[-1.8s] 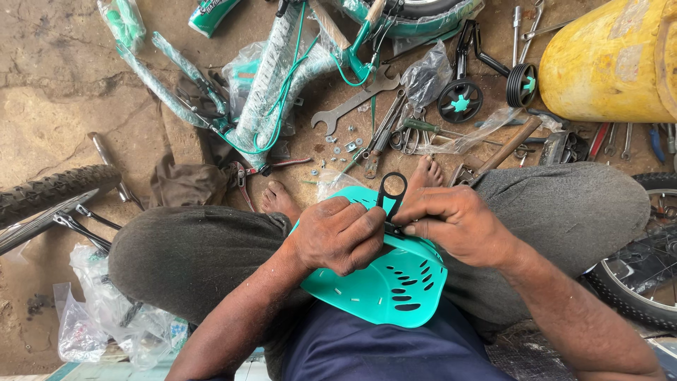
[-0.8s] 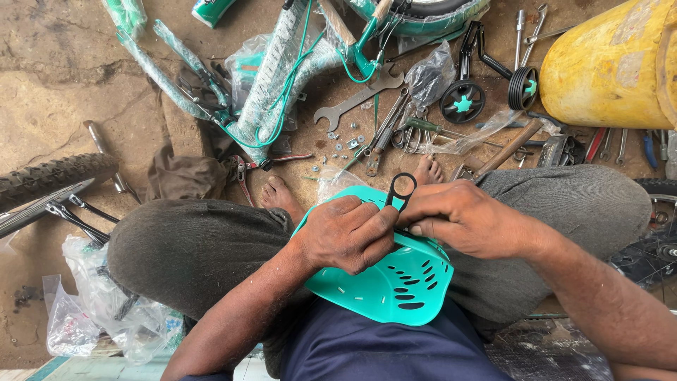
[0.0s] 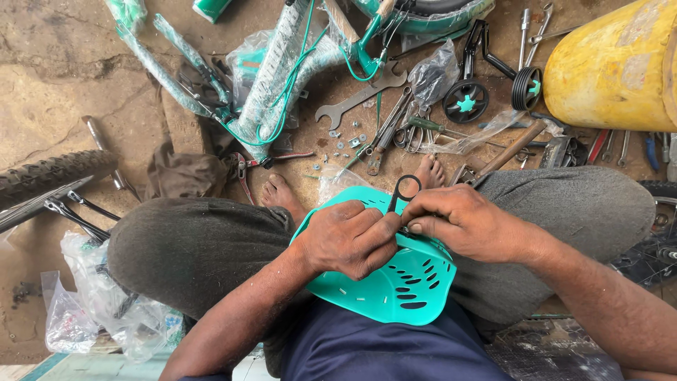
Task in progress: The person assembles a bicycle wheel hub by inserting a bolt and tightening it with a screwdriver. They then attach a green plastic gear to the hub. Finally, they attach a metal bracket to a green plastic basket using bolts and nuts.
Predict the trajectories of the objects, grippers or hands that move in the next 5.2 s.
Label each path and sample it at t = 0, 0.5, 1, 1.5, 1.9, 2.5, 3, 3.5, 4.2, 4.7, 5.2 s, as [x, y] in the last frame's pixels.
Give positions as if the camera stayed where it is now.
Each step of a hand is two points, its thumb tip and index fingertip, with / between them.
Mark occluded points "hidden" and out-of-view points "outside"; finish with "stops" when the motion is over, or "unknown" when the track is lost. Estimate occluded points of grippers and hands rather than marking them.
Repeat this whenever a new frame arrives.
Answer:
green plastic basket: [383, 270] [381, 270] [376, 269] [355, 249] [331, 167] [329, 74] [353, 88] [349, 94] [355, 131] [360, 212] [372, 208]
black metal ring bracket: [403, 197] [399, 198] [384, 194] hidden hidden hidden hidden hidden hidden hidden hidden
left hand: [383, 241]/[382, 233] [385, 235]/[391, 224] [378, 244]/[382, 226] [333, 214]/[334, 204] [292, 143]/[289, 125] [282, 74]/[269, 66] [302, 75]/[296, 63] [311, 88]/[301, 78] [324, 104]/[318, 93] [332, 160]/[342, 146] [340, 163]/[356, 139]
right hand: [413, 230]/[405, 220] [414, 229]/[408, 223] [407, 227]/[399, 228] [375, 204]/[372, 188] [399, 83]/[397, 86] [355, 159]/[357, 148] [381, 134]/[390, 130] [348, 141]/[352, 129] [357, 146]/[360, 133] [453, 40]/[436, 15] [443, 165]/[415, 151]

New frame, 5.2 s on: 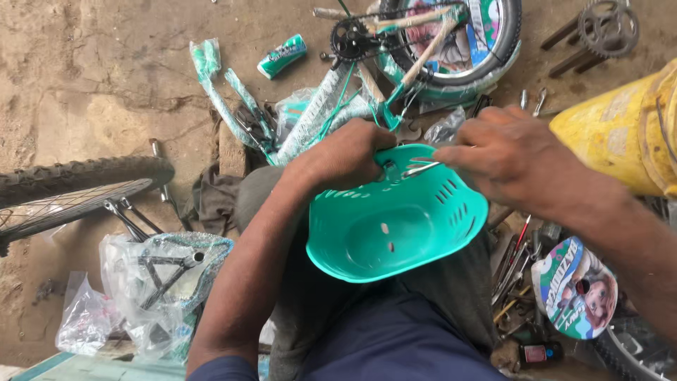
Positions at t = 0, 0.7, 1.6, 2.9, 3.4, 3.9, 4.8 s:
small silver wrench: [421, 166] hidden [402, 149] [402, 120] [398, 124] [378, 142] hidden
left hand: [373, 175]/[387, 159] [374, 166]/[375, 162] [369, 166]/[382, 153] [365, 164]/[383, 150] stops
right hand: [459, 170]/[438, 156] [399, 160]/[401, 155] [434, 149]/[423, 142] [402, 115]/[398, 106] [397, 134]/[391, 107] [377, 142]/[353, 121] [391, 142]/[382, 126]

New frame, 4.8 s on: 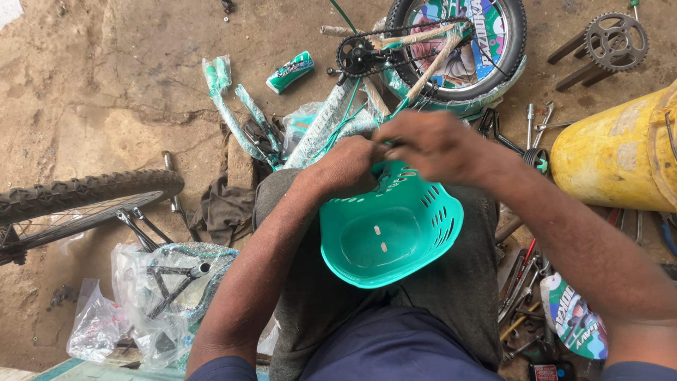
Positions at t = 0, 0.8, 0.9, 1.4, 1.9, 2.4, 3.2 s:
small silver wrench: hidden hidden hidden [417, 177] [413, 177] [407, 173] [397, 167]
left hand: [369, 180]/[382, 164] [373, 191]/[383, 166] [373, 189]/[383, 166] [377, 193]/[385, 171] [376, 190]/[382, 169] stops
right hand: [393, 158]/[384, 142] [409, 162]/[402, 155] [409, 161]/[405, 157] [450, 171]/[442, 166] [429, 178]/[425, 166] [414, 163]/[414, 163] [424, 162]/[424, 162]

